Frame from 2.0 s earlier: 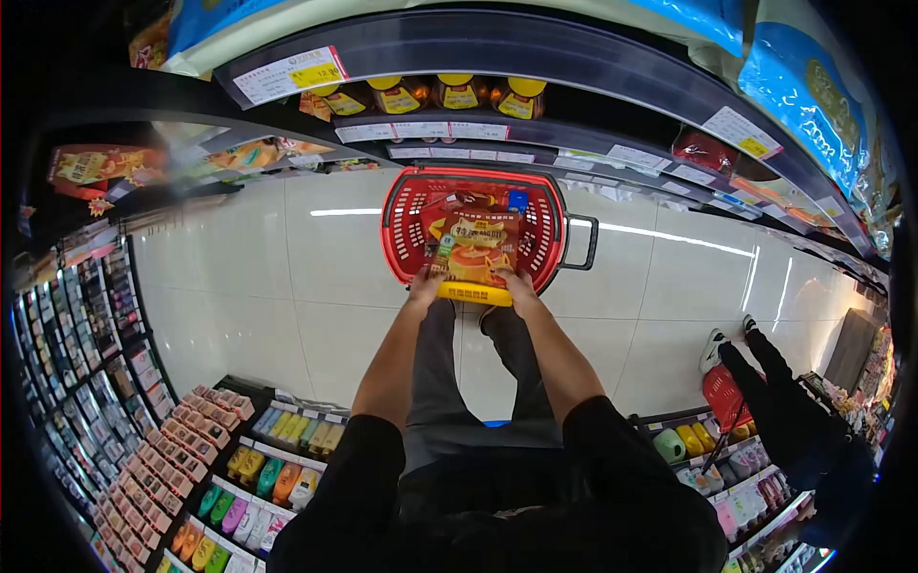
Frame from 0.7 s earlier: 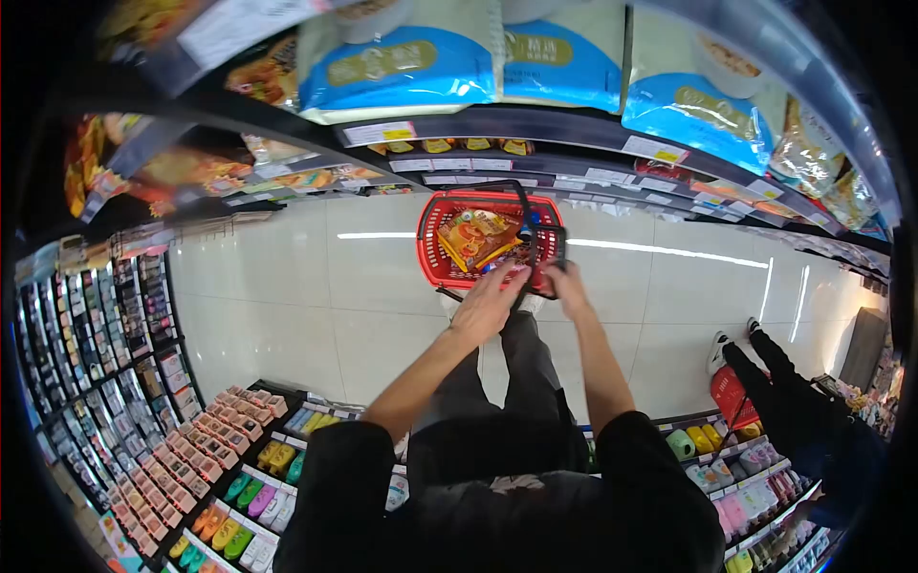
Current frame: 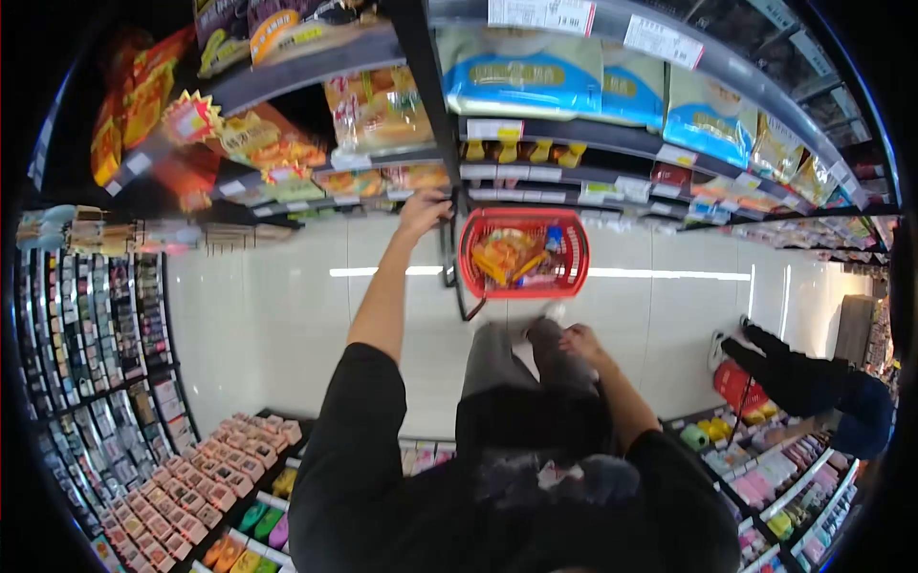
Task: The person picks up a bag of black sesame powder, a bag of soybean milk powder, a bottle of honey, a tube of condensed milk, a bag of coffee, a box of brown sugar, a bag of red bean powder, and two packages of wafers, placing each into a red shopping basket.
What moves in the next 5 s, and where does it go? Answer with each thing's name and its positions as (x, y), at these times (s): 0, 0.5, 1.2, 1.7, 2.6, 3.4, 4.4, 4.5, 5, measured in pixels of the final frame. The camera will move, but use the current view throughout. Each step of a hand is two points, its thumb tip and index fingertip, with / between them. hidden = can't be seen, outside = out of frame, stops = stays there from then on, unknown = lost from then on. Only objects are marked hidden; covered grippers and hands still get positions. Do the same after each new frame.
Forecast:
red shopping basket: (524, 254) (538, 262) (529, 277) (454, 300) (380, 363) (531, 331) (660, 284) (665, 282) (723, 265)
left hand: (446, 205)/(445, 197) (523, 284)/(522, 257) (419, 331)/(421, 328) (365, 417)/(362, 413) (411, 403)/(406, 409) (562, 304)/(563, 322) (685, 249)/(678, 258) (689, 246)/(684, 256) (709, 252)/(711, 265)
right hand: (561, 326)/(560, 330) (533, 281)/(534, 281) (549, 325)/(548, 328) (593, 336)/(596, 341) (589, 329)/(591, 334) (712, 311)/(709, 316) (754, 245)/(751, 246) (763, 253)/(760, 254) (768, 266)/(764, 269)

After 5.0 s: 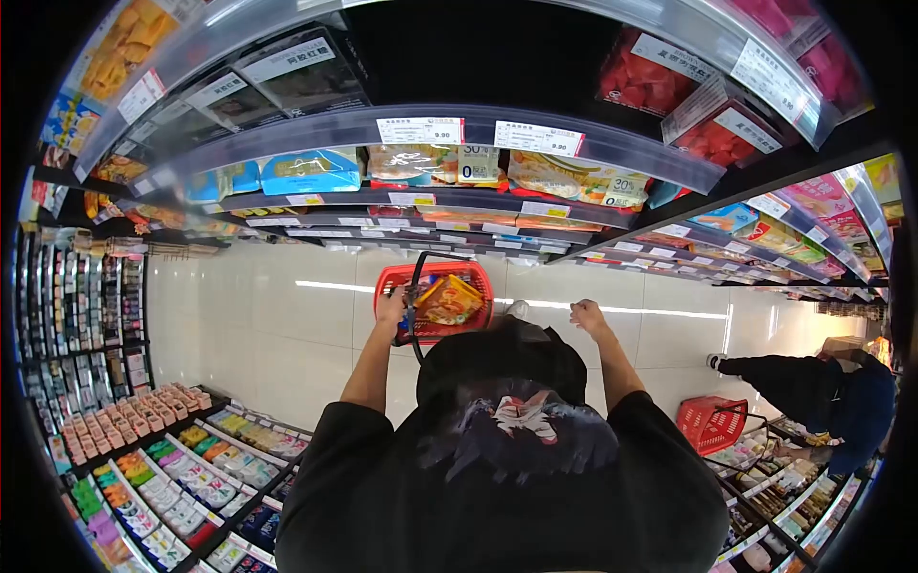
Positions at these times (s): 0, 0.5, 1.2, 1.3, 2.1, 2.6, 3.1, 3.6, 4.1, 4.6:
clear box of red-wrapped brown sugar: (721, 126) (721, 126) (721, 126) (721, 126) (721, 126) (740, 134) (660, 237) (533, 256) (415, 313) (307, 361)
left hand: (404, 285)/(405, 299) (373, 294)/(363, 294) (420, 211)/(410, 196) (422, 216)/(414, 203) (669, 155)/(678, 118) (729, 167)/(726, 92) (674, 253)/(657, 151) (456, 325)/(393, 238) (383, 406)/(335, 339) (239, 385)/(313, 343)
right hand: (571, 305)/(572, 309) (571, 344)/(572, 350) (516, 247)/(526, 229) (518, 242)/(528, 225) (733, 157)/(773, 134) (734, 177)/(776, 150) (717, 291)/(766, 185) (587, 271)/(592, 141) (416, 348)/(461, 227) (329, 422)/(346, 358)

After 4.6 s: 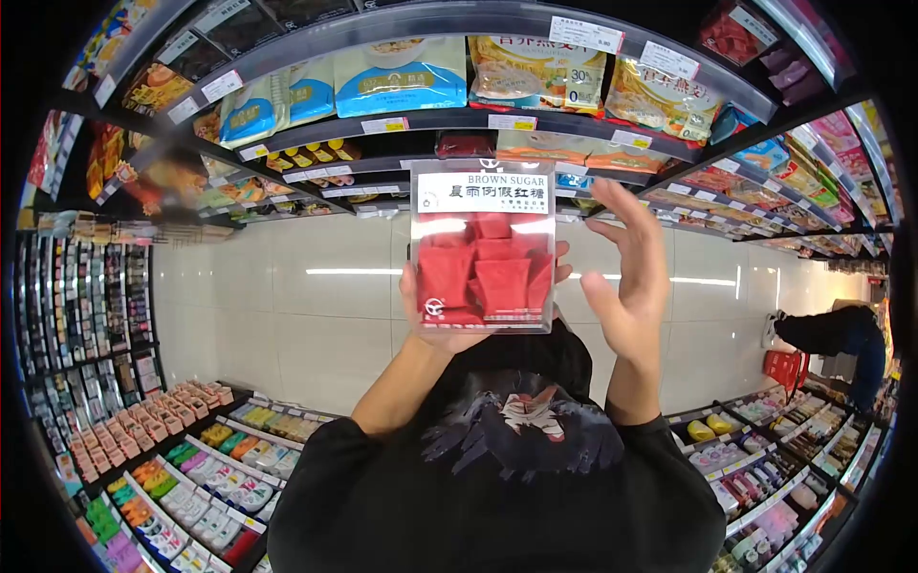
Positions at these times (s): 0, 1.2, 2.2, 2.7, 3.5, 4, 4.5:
clear box of red-wrapped brown sugar: (483, 246) (511, 281) (509, 274) stops
left hand: (406, 271)/(508, 213) (501, 272)/(496, 274) (433, 334)/(434, 336) (348, 350)/(352, 349) (316, 282)/(321, 282) (303, 182)/(302, 169) (328, 157)/(332, 146)
right hand: (584, 283)/(612, 191) (521, 277)/(522, 281) (588, 311)/(589, 316) (502, 319)/(506, 323) (448, 281)/(454, 287) (323, 165)/(335, 138) (333, 160)/(337, 145)

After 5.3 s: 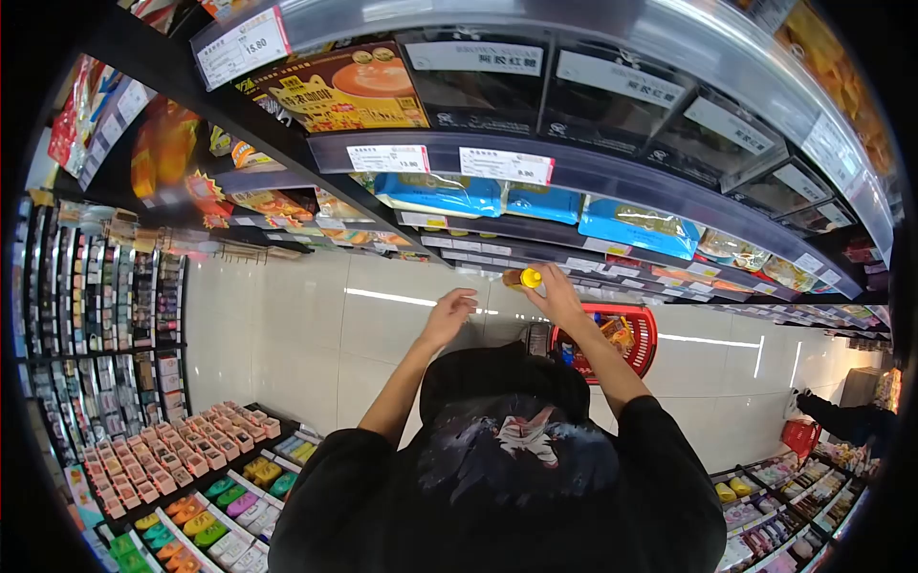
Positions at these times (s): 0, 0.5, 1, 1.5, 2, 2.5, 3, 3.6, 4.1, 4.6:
honey bottle with yellow cap: (522, 278) (543, 365) (567, 445) (560, 496) (595, 468) (636, 429) (620, 405) (590, 376) (590, 370) (585, 358)
left hand: (473, 307)/(479, 295) (559, 400)/(534, 337) (563, 513)/(543, 454) (563, 544)/(551, 510) (602, 501)/(596, 471) (664, 438)/(659, 421) (630, 409)/(630, 397) (591, 379)/(588, 375) (599, 378)/(593, 370) (603, 393)/(600, 392)
right hand: (531, 285)/(534, 264) (556, 335)/(547, 321) (582, 512)/(594, 430) (568, 541)/(570, 511) (603, 502)/(604, 483) (679, 456)/(681, 442) (639, 415)/(642, 396) (592, 373)/(593, 375) (597, 371)/(598, 375) (604, 392)/(606, 394)

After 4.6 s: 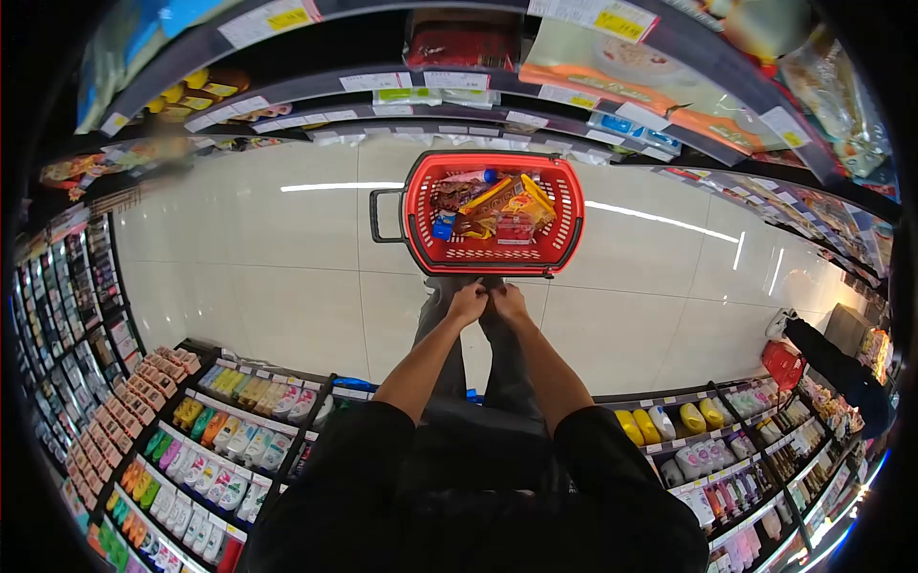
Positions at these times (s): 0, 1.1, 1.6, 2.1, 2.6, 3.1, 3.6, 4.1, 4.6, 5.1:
blue Garden wafer package: hidden (875, 186) (875, 186) (875, 186) (875, 186) (875, 186) (875, 186) (883, 202) (883, 279) (865, 328)
left hand: (485, 293)/(484, 289) (376, 354)/(378, 350) (442, 347)/(441, 343) (561, 346)/(558, 337) (620, 305)/(622, 298) unknown
right hand: (492, 289)/(497, 293) (523, 363)/(529, 355) (581, 366)/(581, 364) (654, 387)/(650, 391) (727, 335)/(724, 330) unknown

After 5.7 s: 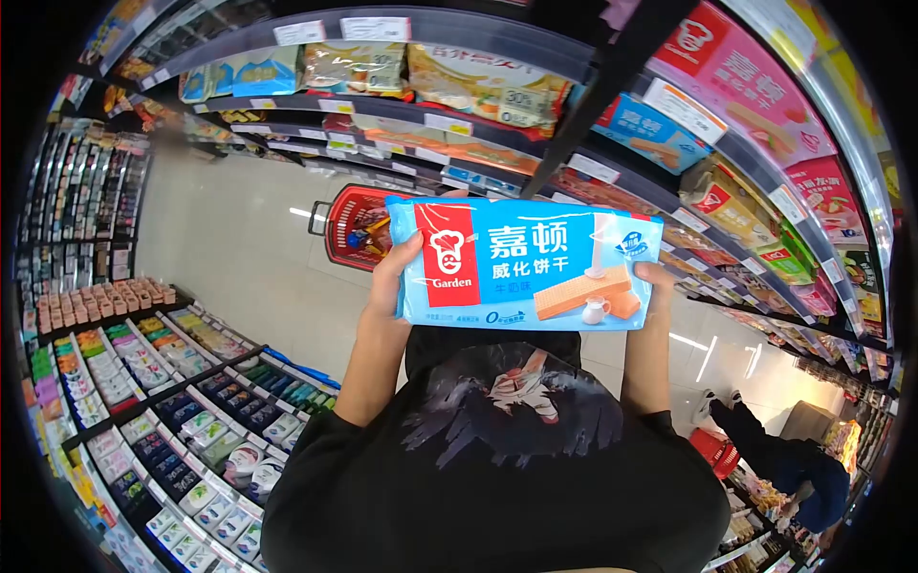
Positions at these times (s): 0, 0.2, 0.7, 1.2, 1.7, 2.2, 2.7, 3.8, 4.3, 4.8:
blue Garden wafer package: (524, 265) (461, 253) (334, 277) (322, 243) (368, 257) (365, 280) (377, 269) (382, 249) stops
left hand: (420, 234)/(453, 198) (319, 246)/(317, 185) (354, 323)/(353, 268) (218, 271)/(222, 212) (297, 250)/(303, 244) (321, 268)/(320, 269) (343, 250)/(340, 250) (339, 296)/(343, 297) (251, 293)/(255, 295) (230, 274)/(235, 275)
right hand: (637, 267)/(600, 222) (549, 259)/(527, 224) (386, 260)/(379, 240) (386, 229)/(370, 234) (383, 224)/(386, 228) (374, 263)/(382, 266) (395, 260)/(401, 268) (425, 299)/(429, 305) (343, 288)/(348, 291) (317, 274)/(322, 279)

